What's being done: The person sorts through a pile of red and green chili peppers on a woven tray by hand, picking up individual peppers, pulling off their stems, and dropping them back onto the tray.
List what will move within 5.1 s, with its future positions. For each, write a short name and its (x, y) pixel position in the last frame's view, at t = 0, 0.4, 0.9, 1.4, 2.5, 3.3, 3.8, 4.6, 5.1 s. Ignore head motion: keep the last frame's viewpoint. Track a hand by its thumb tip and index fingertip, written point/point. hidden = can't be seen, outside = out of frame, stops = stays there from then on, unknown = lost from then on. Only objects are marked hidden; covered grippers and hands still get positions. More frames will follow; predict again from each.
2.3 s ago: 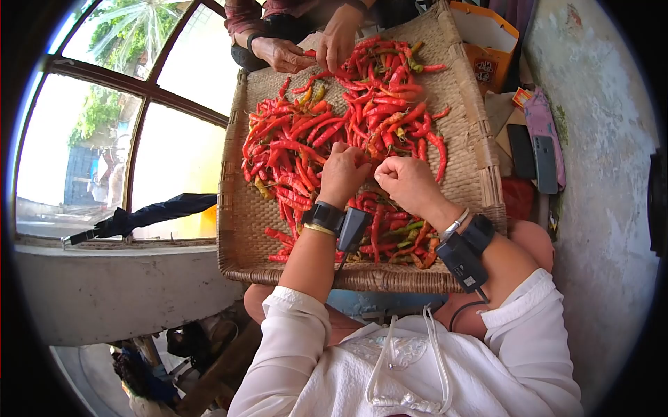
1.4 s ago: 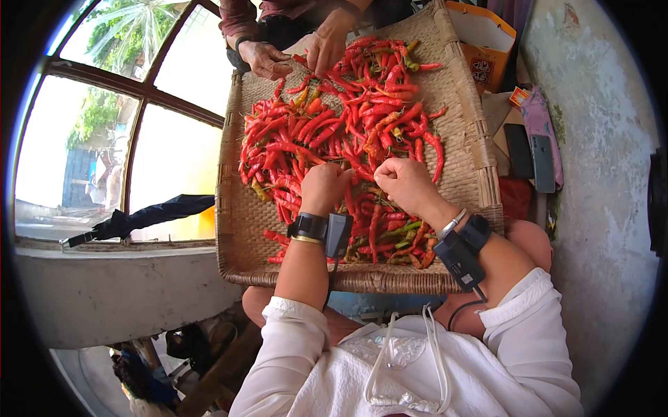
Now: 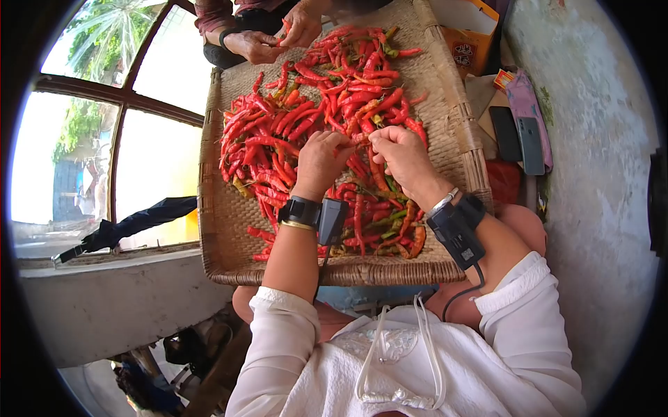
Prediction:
orange-red chili pepper: (357, 141) (353, 125) (353, 120) hidden hidden hidden hidden hidden hidden
broad red chili pepper: hidden hidden hidden hidden hidden hidden hidden (379, 135) (357, 171)
left hand: (349, 150)/(346, 144) (341, 146)/(343, 150) (363, 206)/(343, 203) (337, 152)/(337, 161) (339, 158)/(331, 143) (332, 150)/(335, 161) (362, 132)/(353, 110) (360, 146)/(357, 144) (349, 147)/(355, 153)

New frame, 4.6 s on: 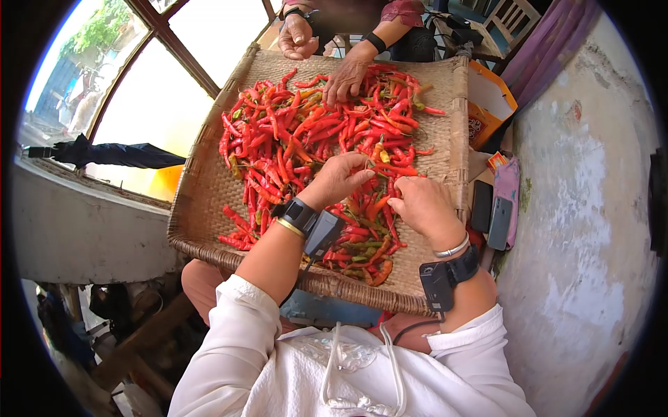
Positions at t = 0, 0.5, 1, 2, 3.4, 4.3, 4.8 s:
broad red chili pepper: (390, 170) (367, 193) (353, 157) hidden hidden hidden hidden
left hand: (370, 173)/(367, 170) (367, 170)/(370, 177) (345, 138)/(346, 151) (356, 189)/(357, 174) (364, 162)/(361, 144) (397, 199)/(398, 186) (394, 210)/(401, 184)
right hand: (393, 203)/(405, 193) (379, 178)/(386, 180) (397, 187)/(408, 188) (379, 188)/(385, 188) (390, 183)/(397, 173) (390, 192)/(401, 186) (392, 194)/(402, 187)

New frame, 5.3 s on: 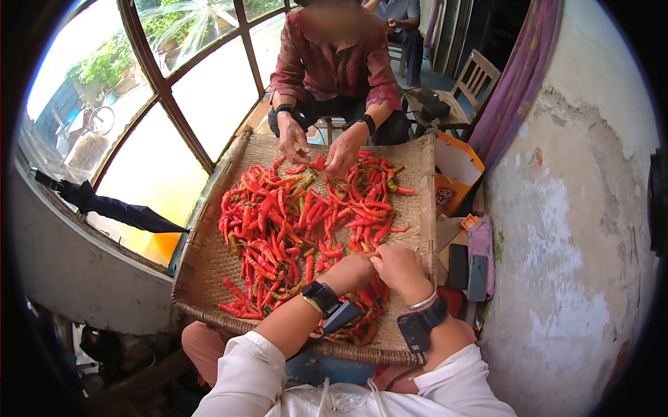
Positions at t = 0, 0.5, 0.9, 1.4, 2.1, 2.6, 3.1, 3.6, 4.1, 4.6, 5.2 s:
yellow chili pepper: hidden (366, 255) (365, 250) (304, 181) (324, 200) hidden hidden hidden hidden hidden hidden
short orange chili pepper: hidden hidden hidden hidden hidden (364, 257) (371, 235) (333, 203) hidden hidden hidden
green chili pepper: hidden hidden hidden hidden hidden hidden hidden (358, 258) (359, 263) (359, 257) (278, 190)
left hand: (373, 273)/(374, 270) (359, 256)/(362, 252) (353, 249)/(357, 244) (299, 204)/(305, 197) (356, 276)/(355, 267) (359, 250)/(362, 245) (371, 269)/(375, 268) (329, 217)/(337, 210) (350, 265)/(360, 257) (355, 258)/(355, 258) (346, 265)/(348, 256)
right hand: (375, 260)/(382, 258) (372, 261)/(373, 254) (367, 253)/(371, 246) (372, 247)/(373, 243) (368, 280)/(371, 269) (360, 267)/(369, 257) (367, 248)/(374, 251) (393, 228)/(385, 228) (390, 232)/(384, 231) (367, 261)/(366, 255) (371, 250)/(369, 244)

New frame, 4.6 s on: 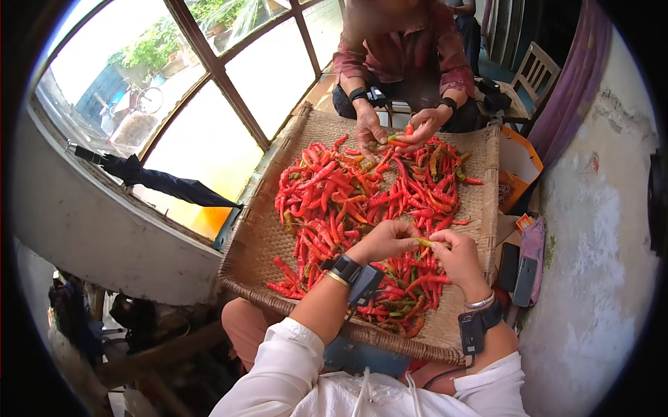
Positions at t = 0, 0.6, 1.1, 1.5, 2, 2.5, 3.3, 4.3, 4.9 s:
green chili pepper: (425, 243) (344, 166) hidden hidden hidden hidden hidden hidden hidden
long red chili pepper: hidden (416, 233) (419, 245) (387, 171) hidden hidden hidden hidden hidden
left hand: (418, 244)/(417, 243) (404, 250)/(406, 241) (419, 230)/(420, 235) (356, 182)/(365, 179) (411, 252)/(418, 234) (418, 236)/(420, 232) (373, 189)/(379, 183) (415, 224)/(410, 234) (397, 216)/(402, 215)
right hand: (429, 248)/(429, 241) (435, 237)/(433, 230) (421, 257)/(425, 241) (433, 253)/(442, 246) (435, 263)/(444, 253) (437, 258)/(444, 251) (432, 240)/(438, 227) (432, 248)/(438, 238) (420, 269)/(423, 260)

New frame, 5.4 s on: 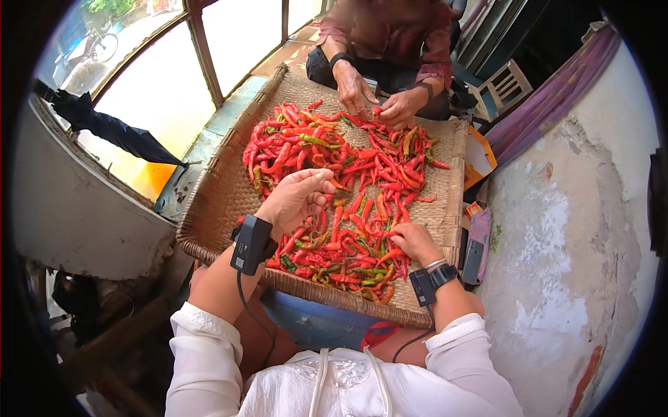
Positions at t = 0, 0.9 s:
right hand: (392, 237)/(395, 234) (371, 161)/(373, 156)

